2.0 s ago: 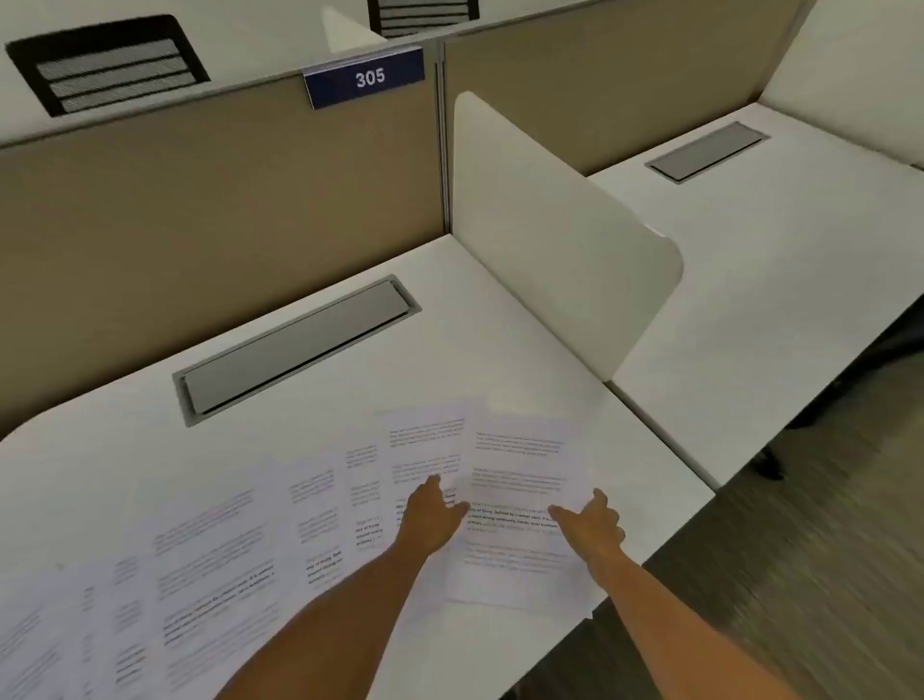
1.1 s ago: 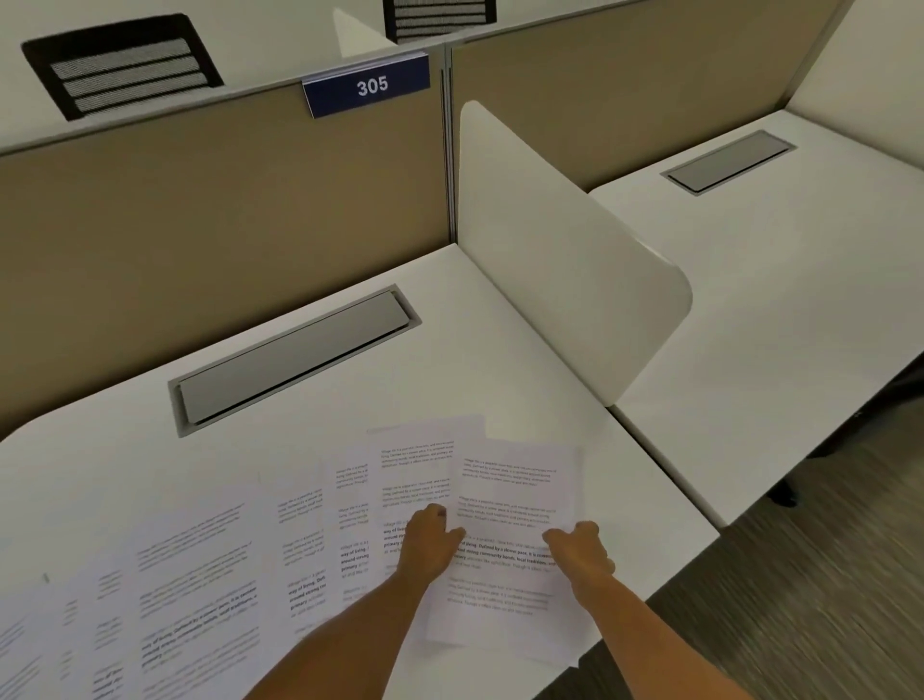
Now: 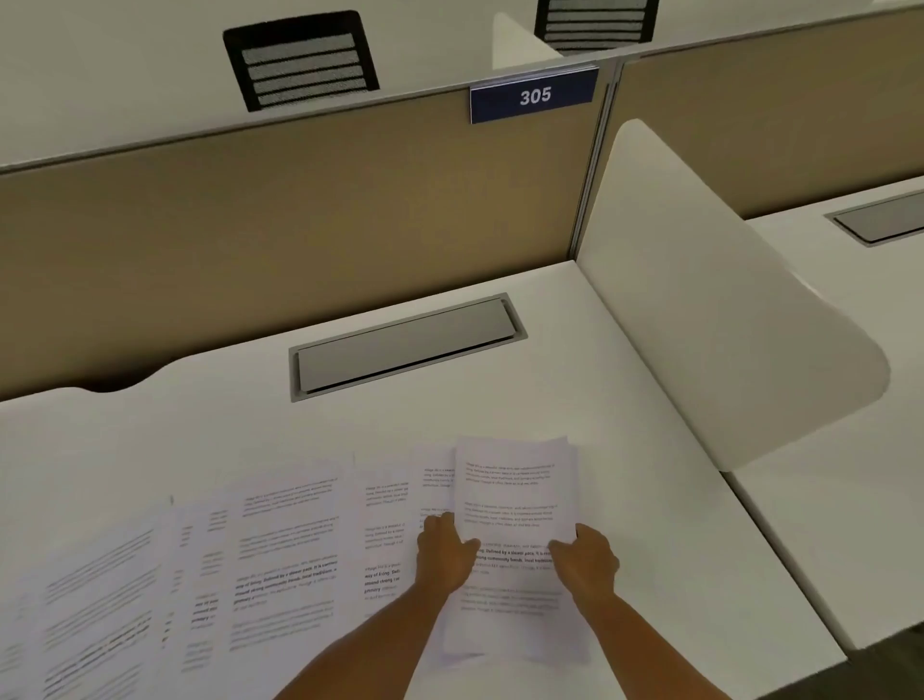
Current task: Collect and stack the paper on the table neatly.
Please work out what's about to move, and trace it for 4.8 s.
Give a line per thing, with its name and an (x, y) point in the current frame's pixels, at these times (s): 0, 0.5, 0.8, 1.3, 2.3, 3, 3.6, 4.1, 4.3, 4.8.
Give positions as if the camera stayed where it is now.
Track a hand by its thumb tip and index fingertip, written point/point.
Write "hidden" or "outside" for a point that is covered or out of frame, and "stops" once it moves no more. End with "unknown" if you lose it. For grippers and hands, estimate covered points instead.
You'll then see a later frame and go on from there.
stack of printed white paper: (514, 548) (513, 547) (511, 554) (479, 546) (418, 570) (418, 563) (414, 574) (364, 583) (330, 595) (305, 587)
left hand: (478, 541)/(459, 527) (472, 525)/(443, 506) (472, 534)/(460, 524) (442, 527)/(414, 513) (376, 549)/(371, 539) (382, 563)/(344, 539) (375, 553)/(368, 550) (307, 567)/(307, 550) (277, 577)/(274, 557) (269, 565)/(241, 553)
right hand: (555, 550)/(558, 551) (542, 543)/(587, 526) (534, 545)/(565, 546) (504, 541)/(543, 522) (457, 560)/(454, 565) (444, 544)/(481, 518) (442, 556)/(463, 549) (404, 568)/(404, 544) (366, 566)/(361, 547) (321, 563)/(356, 539)

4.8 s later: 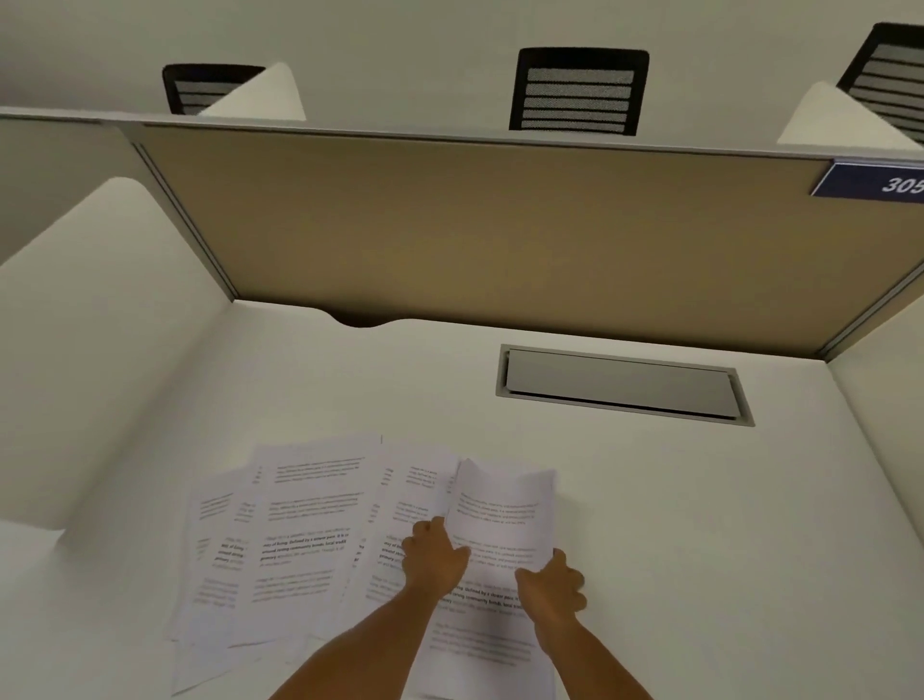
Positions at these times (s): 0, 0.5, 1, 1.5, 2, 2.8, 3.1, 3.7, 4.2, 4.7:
stack of printed white paper: (491, 580) (488, 572) (469, 574) (428, 554) (431, 554) (439, 570) (435, 587) (314, 561) (302, 546) (299, 546)
left hand: (469, 544)/(439, 519) (454, 539)/(410, 516) (436, 544)/(434, 533) (388, 524)/(387, 512) (393, 523)/(374, 509) (395, 558)/(395, 538) (394, 581)/(395, 555) (272, 538)/(272, 523) (257, 527)/(245, 517) (252, 524)/(240, 520)
right hand: (515, 566)/(541, 557) (512, 561)/(552, 557) (513, 574)/(513, 569) (478, 564)/(473, 549) (473, 566)/(491, 547) (482, 577)/(481, 557) (480, 575)/(476, 549) (355, 549)/(342, 542) (341, 527)/(345, 526) (338, 519)/(367, 507)

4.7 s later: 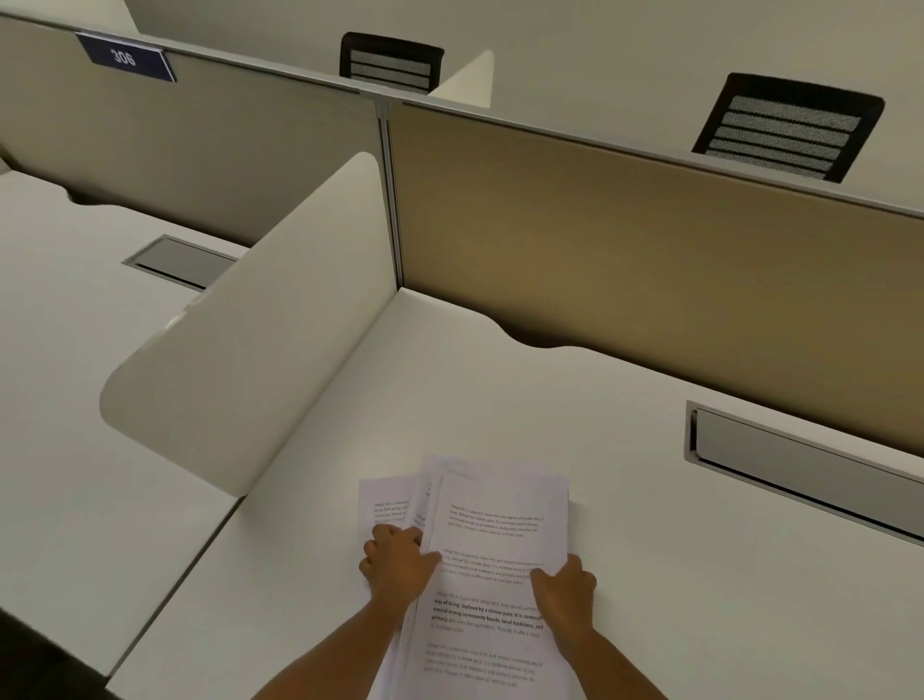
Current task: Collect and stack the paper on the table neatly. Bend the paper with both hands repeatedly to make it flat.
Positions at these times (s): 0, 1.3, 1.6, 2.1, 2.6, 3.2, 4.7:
stack of printed white paper: (488, 589) (492, 603) (452, 605) (437, 600) (436, 601) (431, 600) (623, 675)
left hand: (442, 551)/(421, 540) (451, 592)/(451, 558) (405, 598)/(395, 569) (387, 583)/(360, 564) (393, 579)/(354, 563) (393, 589)/(386, 563) (548, 656)/(564, 637)
right hand: (534, 571)/(556, 561) (540, 591)/(544, 569) (496, 581)/(493, 561) (481, 577)/(474, 568) (481, 576)/(471, 564) (469, 564)/(479, 551) (689, 677)/(684, 636)

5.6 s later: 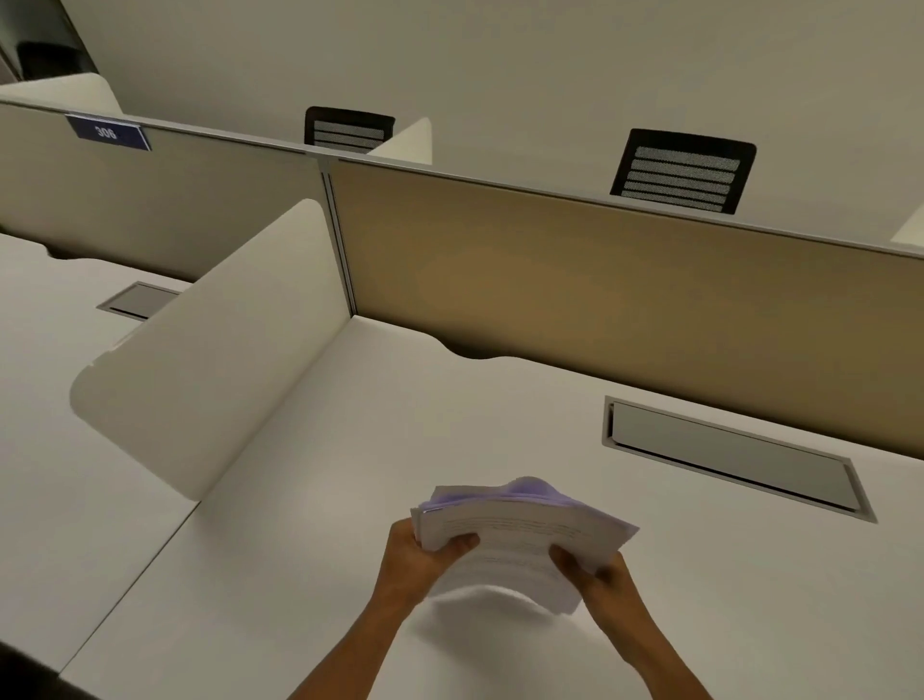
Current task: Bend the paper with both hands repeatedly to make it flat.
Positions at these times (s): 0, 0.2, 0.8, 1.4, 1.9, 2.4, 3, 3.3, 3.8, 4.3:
stack of printed white paper: (514, 546) (520, 554) (536, 569) (534, 574) (547, 573) (543, 576) (537, 563) (555, 557) (547, 578) (512, 575)
left hand: (474, 539)/(467, 512) (474, 544)/(467, 517) (493, 579)/(488, 542) (505, 556)/(500, 521) (507, 556)/(508, 534) (504, 560)/(502, 530) (487, 544)/(483, 520) (491, 499)/(473, 418) (483, 533)/(481, 537) (441, 564)/(436, 550)
right hand: (556, 546)/(555, 523) (564, 556)/(562, 532) (576, 574)/(576, 558) (574, 582)/(573, 557) (591, 572)/(588, 551) (584, 582)/(579, 561) (585, 577)/(582, 580) (603, 552)/(583, 545) (588, 569)/(583, 575) (588, 593)/(581, 573)

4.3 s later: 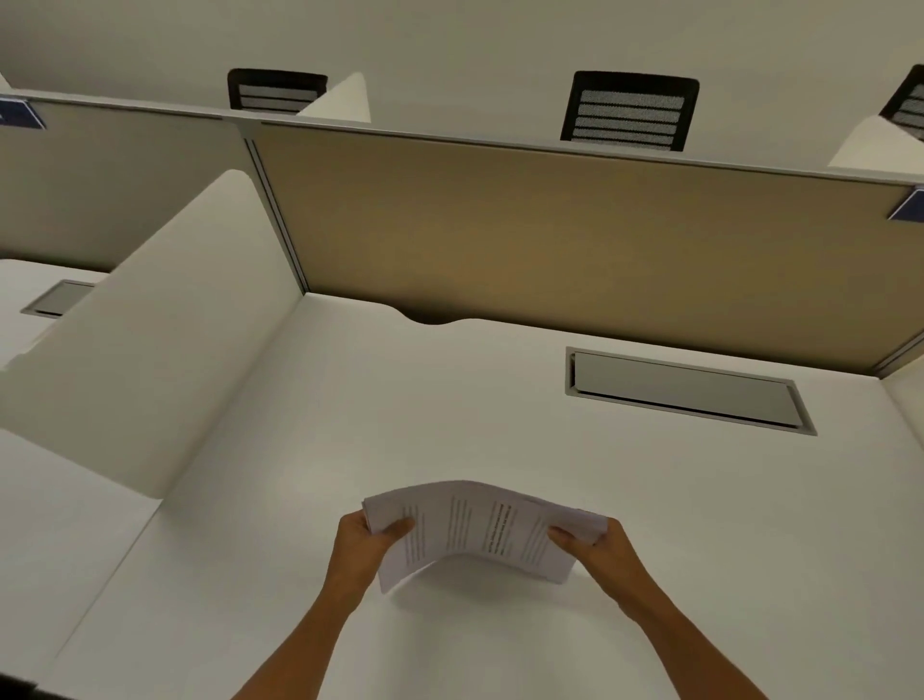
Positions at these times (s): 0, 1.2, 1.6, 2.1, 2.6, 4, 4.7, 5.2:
stack of printed white paper: (481, 525) (475, 531) (476, 533) (481, 529) (484, 532) (522, 512) (492, 495) (494, 498)
left hand: (412, 525)/(405, 512) (407, 546)/(409, 535) (410, 544)/(414, 533) (412, 539)/(410, 522) (414, 548)/(415, 531) (492, 476)/(497, 478) (456, 475)/(461, 471) (458, 493)/(454, 475)
right hand: (553, 532)/(545, 515) (544, 540)/(540, 521) (546, 543)/(540, 525) (549, 546)/(540, 527) (554, 548)/(550, 526) (543, 470)/(535, 460) (540, 479)/(528, 481) (537, 481)/(527, 469)

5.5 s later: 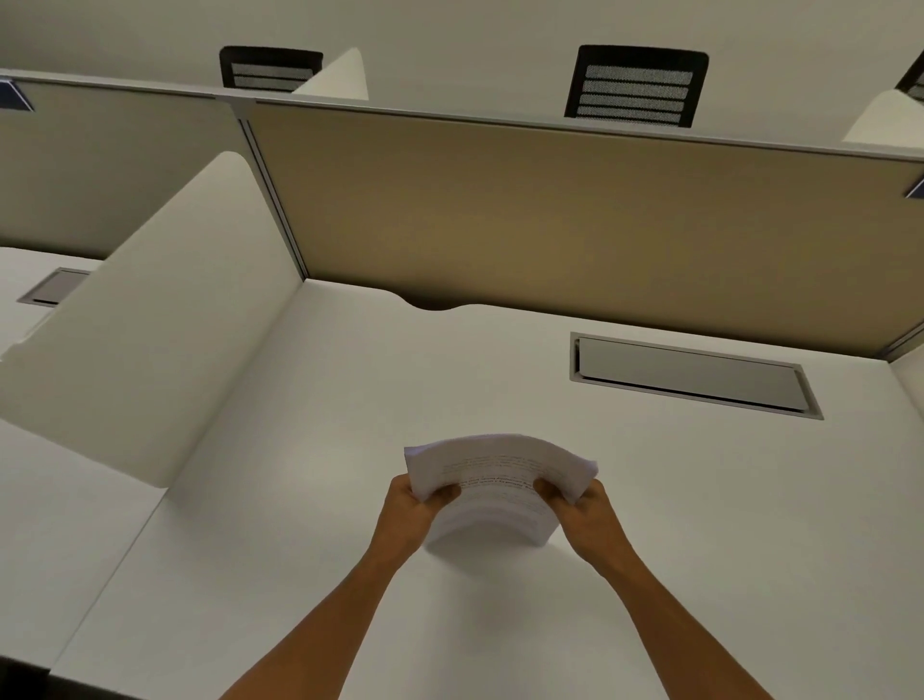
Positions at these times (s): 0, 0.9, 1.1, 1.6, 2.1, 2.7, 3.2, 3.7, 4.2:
stack of printed white paper: (497, 485) (497, 479) (497, 495) (497, 490) (515, 500) (506, 490) (496, 488) (501, 468) (496, 488)
left hand: (458, 485)/(458, 466) (454, 488)/(456, 464) (456, 503)/(458, 482) (460, 503)/(460, 483) (481, 453)/(488, 394) (450, 460)/(467, 454) (430, 458)/(435, 466) (440, 483)/(440, 470) (429, 500)/(426, 482)
right hand: (540, 479)/(532, 463) (540, 475)/(534, 461) (539, 491)/(530, 484) (538, 494)/(529, 489) (540, 473)/(529, 469) (596, 487)/(582, 485) (576, 492)/(565, 487) (568, 483)/(563, 469) (569, 500)/(561, 491)

